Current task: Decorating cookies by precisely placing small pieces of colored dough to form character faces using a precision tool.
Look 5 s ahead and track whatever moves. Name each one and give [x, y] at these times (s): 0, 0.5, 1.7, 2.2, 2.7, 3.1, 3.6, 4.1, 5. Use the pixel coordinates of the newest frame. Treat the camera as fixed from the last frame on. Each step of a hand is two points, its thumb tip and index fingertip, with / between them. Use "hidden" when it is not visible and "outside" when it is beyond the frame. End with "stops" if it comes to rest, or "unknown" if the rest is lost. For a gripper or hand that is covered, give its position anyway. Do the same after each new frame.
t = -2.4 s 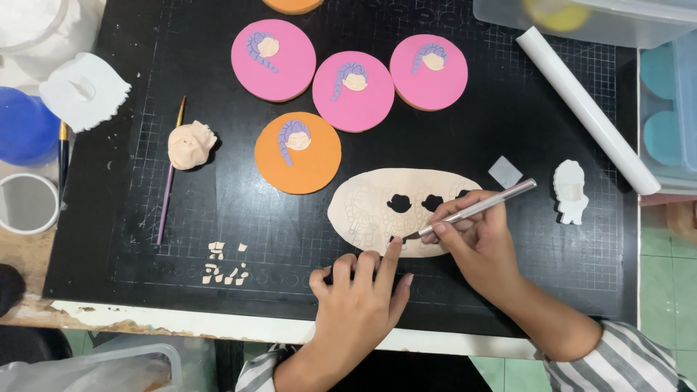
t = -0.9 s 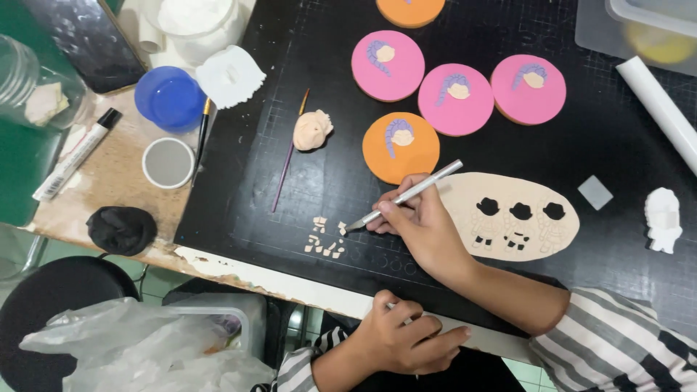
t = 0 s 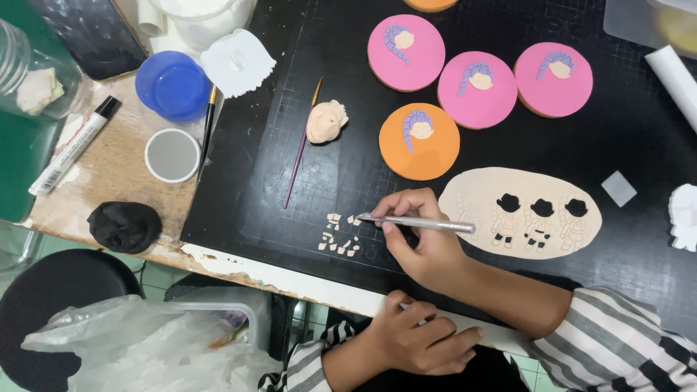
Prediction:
silver craft knife: [416, 222] [415, 245] [578, 309] [669, 291] [617, 246] [609, 244] [602, 252] [595, 258] [599, 250]
left hand: [472, 350]/[477, 330] [471, 350]/[476, 330] [473, 329]/[441, 292] [520, 349]/[514, 335] [501, 335]/[471, 351] [496, 337]/[455, 349] [499, 333]/[461, 347] [504, 327]/[472, 345] [522, 370]/[475, 344]
right hand: [389, 223]/[399, 215] [400, 237]/[394, 237] [539, 314]/[543, 309] [643, 285]/[652, 282] [559, 243]/[583, 234] [553, 239]/[569, 236] [545, 243]/[550, 252] [546, 244]/[532, 236] [551, 240]/[541, 244]

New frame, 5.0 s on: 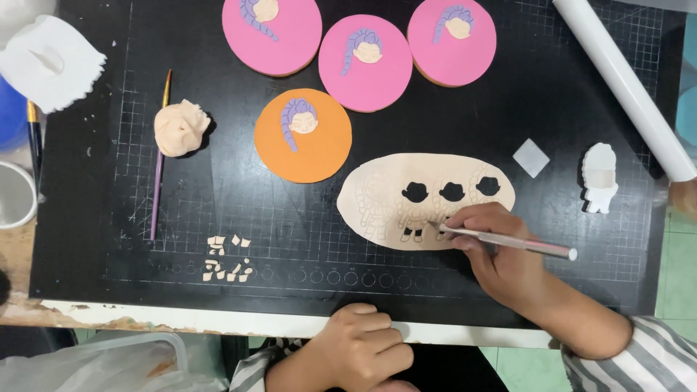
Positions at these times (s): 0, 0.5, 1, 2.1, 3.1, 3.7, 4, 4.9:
silver craft knife: [503, 240] [500, 234] [503, 239] [497, 245] [496, 254] [496, 256] [496, 256] [490, 242]
left hand: outside/[382, 361] [420, 376]/[381, 364] [403, 340]/[376, 366] stops
right hand: [456, 234]/[450, 237] [454, 233]/[448, 224] [457, 230]/[451, 224] [465, 242]/[472, 224] [459, 250]/[476, 238] [455, 254]/[471, 237] [455, 253]/[471, 236] [457, 241]/[458, 221]

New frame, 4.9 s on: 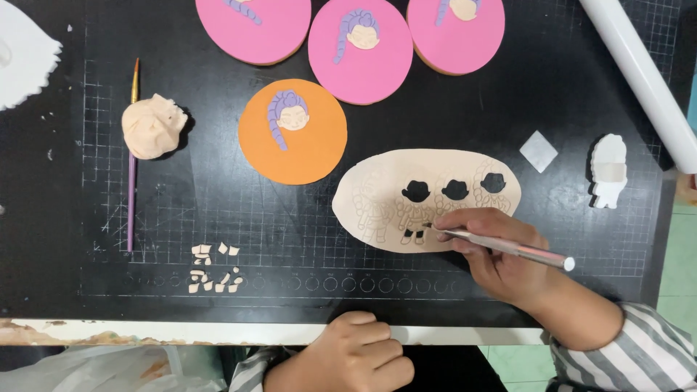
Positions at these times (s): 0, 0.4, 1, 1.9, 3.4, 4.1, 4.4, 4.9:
silver craft knife: [499, 245] [502, 236] [505, 224] [505, 227] [508, 223] [517, 193] [515, 179] [504, 179]
left hand: [406, 346]/[377, 375] [402, 347]/[378, 377] [401, 346]/[378, 377] [399, 343]/[378, 376] [395, 340]/[378, 377] outside/[381, 376] [431, 389]/[392, 365] [427, 245]/[418, 220]
right hand: [462, 243]/[464, 223] [461, 237]/[473, 212] [464, 229]/[492, 206] [466, 228]/[498, 206] [473, 227]/[500, 208] [477, 202]/[512, 186] [476, 188]/[513, 178] [476, 185]/[507, 174]

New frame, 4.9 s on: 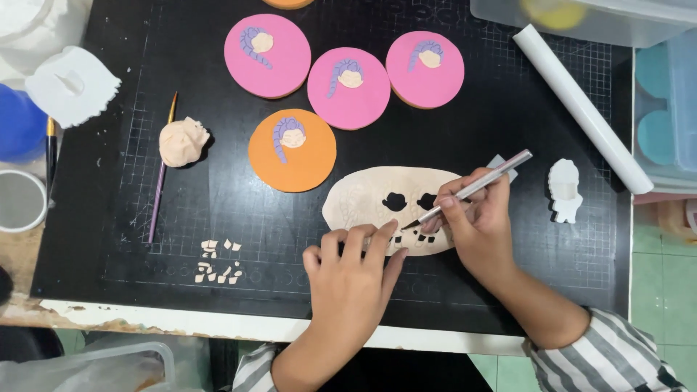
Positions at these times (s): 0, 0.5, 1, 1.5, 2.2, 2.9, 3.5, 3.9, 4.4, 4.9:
silver craft knife: [466, 192] [480, 200] [474, 201] [485, 196] [487, 190] [486, 189] [488, 194] [475, 303] [479, 212] [466, 246]
tiny beige dough piece: [404, 228] [404, 228] [410, 232] hidden hidden hidden [237, 233] stops
left hand: [401, 247]/[392, 223] [404, 244]/[399, 231] [405, 230]/[404, 227] [376, 231]/[393, 235] [240, 235]/[235, 234] [217, 230]/[219, 230] [231, 255]/[234, 228] [400, 298]/[394, 289] [403, 329]/[353, 334] [374, 328]/[348, 351]
right hand: [443, 196]/[468, 188] [450, 205]/[477, 196] [445, 207]/[469, 199] [458, 199]/[484, 192] [458, 194]/[482, 184] [457, 192]/[481, 182] [459, 202]/[478, 192] [438, 305]/[447, 303] [446, 213]/[468, 204] [420, 244]/[428, 246]

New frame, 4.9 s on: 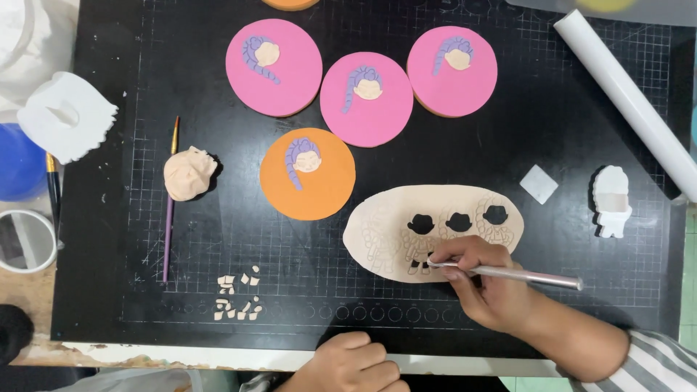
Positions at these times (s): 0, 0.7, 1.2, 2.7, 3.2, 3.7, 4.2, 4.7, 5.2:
silver craft knife: [503, 273] [497, 275] [497, 278] [468, 264] [470, 264] [473, 271] [476, 274] [480, 285] [470, 270]
left hand: [407, 368]/outside [406, 368]/[378, 391] [405, 368]/outside outside/[376, 389] stops
right hand: [451, 271]/[461, 272] [443, 271]/[452, 275] [447, 273]/[459, 267] [439, 266]/[439, 247] [439, 269]/[438, 250] [436, 273]/[445, 280] [437, 274]/[448, 276] [434, 280]/[457, 277] [435, 269]/[419, 258]

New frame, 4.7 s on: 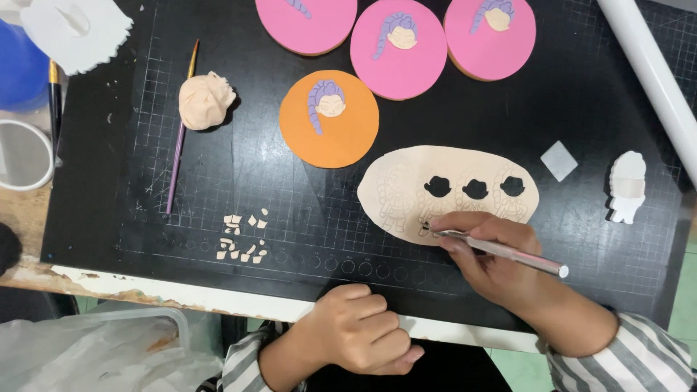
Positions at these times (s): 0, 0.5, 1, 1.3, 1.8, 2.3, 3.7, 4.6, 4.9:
silver craft knife: [497, 249] [487, 233] [491, 201] [493, 190] [497, 185] [497, 179] [484, 168] [450, 176] [338, 165]
tiny beige dough piece: hidden hidden hidden hidden hidden [423, 217] [423, 217] [383, 236] [289, 224]
left hand: [424, 347]/[375, 345] [424, 349]/[377, 345] [424, 348]/[376, 345] [425, 349]/[376, 345] [423, 347]/[377, 345] [427, 345]/[380, 340] [427, 264]/[423, 222] [378, 299]/[381, 272] [372, 324]/[380, 310]
right hand: [448, 242]/[474, 239] [451, 230]/[436, 219] [461, 207]/[467, 193] [462, 199]/[481, 183] [461, 196]/[487, 177] [467, 191]/[494, 177] [456, 182]/[480, 167] [429, 181]/[449, 172] [311, 177]/[331, 154]

